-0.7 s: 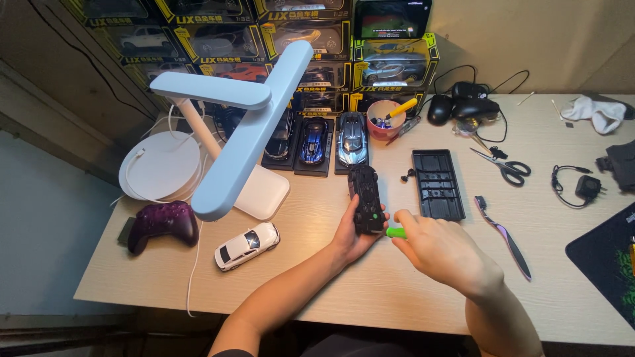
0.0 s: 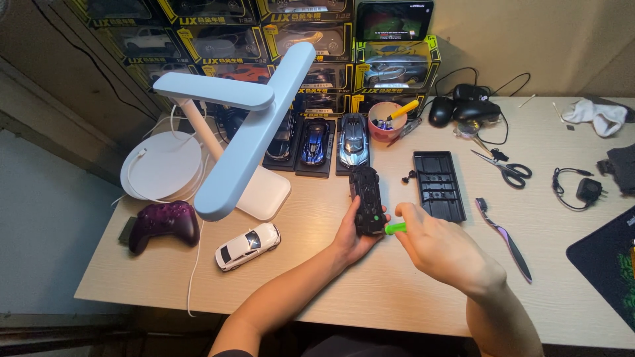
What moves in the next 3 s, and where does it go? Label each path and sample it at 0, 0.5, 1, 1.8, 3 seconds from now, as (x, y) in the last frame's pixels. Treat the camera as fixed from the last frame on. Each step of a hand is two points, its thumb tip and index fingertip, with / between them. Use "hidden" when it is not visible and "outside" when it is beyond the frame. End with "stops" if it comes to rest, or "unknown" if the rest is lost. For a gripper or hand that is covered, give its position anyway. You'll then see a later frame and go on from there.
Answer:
purple toy car with black underside: (367, 200) (367, 200) (355, 187) (353, 190) (345, 189)
green-handled screwdriver: (398, 228) (413, 216) (492, 206) (475, 219) (464, 244)
left hand: (359, 198)/(383, 209) (359, 195)/(383, 207) (328, 180)/(371, 187) (357, 206)/(344, 174) (345, 204)/(342, 177)
right hand: (403, 232)/(403, 221) (415, 220)/(431, 216) (516, 211)/(517, 200) (488, 227)/(493, 208) (476, 255)/(470, 234)

